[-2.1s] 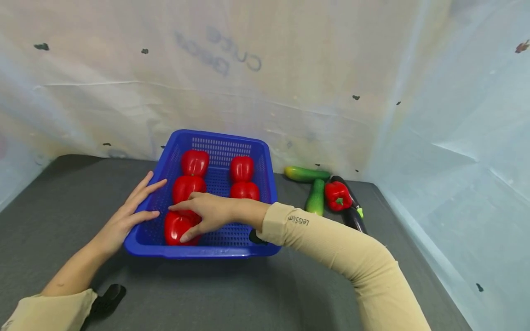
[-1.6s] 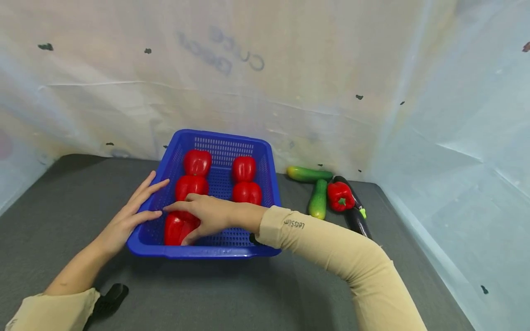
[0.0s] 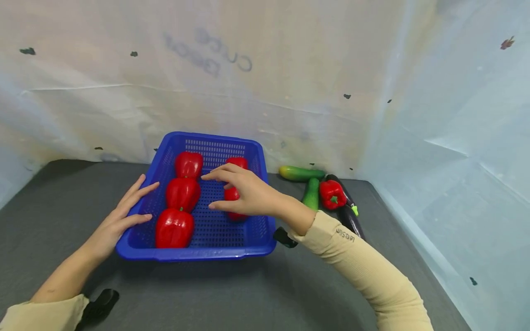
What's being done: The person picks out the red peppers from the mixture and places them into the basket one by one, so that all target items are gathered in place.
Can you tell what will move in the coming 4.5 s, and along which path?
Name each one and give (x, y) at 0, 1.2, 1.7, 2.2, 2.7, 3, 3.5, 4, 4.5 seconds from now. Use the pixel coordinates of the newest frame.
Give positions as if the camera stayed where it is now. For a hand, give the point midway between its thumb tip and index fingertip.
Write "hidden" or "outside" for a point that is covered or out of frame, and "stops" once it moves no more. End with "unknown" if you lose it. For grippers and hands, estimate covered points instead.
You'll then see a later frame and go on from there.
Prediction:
right hand: (200, 194) (241, 199) (253, 199) (264, 197) (277, 195) (282, 194) (292, 193) (301, 195) (309, 195)

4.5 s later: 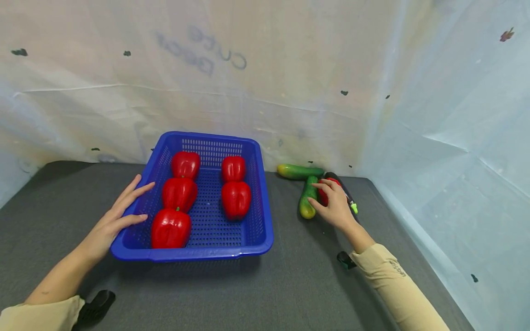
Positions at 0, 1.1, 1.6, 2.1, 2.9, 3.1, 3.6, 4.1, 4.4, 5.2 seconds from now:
red bell pepper: (330, 192) (330, 191) (328, 192) (325, 193) (323, 192) (321, 192) (316, 190) (308, 188) (303, 187) (289, 184)
green cucumber with yellow tip: (309, 198) (309, 198) (309, 198) (303, 195) (284, 189) stops
right hand: (307, 193) (321, 190) (322, 194) (321, 193) (317, 191) (315, 191) (308, 191) (301, 190) (296, 190) (283, 187)

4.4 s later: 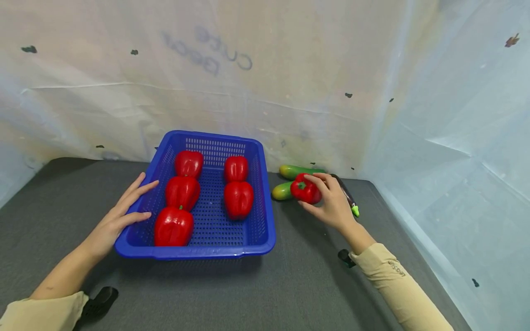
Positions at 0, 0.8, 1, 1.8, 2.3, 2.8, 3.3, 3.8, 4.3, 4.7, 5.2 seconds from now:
red bell pepper: (306, 188) (292, 185) (288, 183) (265, 178) (250, 189) (238, 204) (236, 224) stops
right hand: (298, 191) (285, 188) (283, 186) (259, 178) (243, 186) (231, 196) (223, 212) (224, 218) (229, 210) (233, 203) (237, 203)

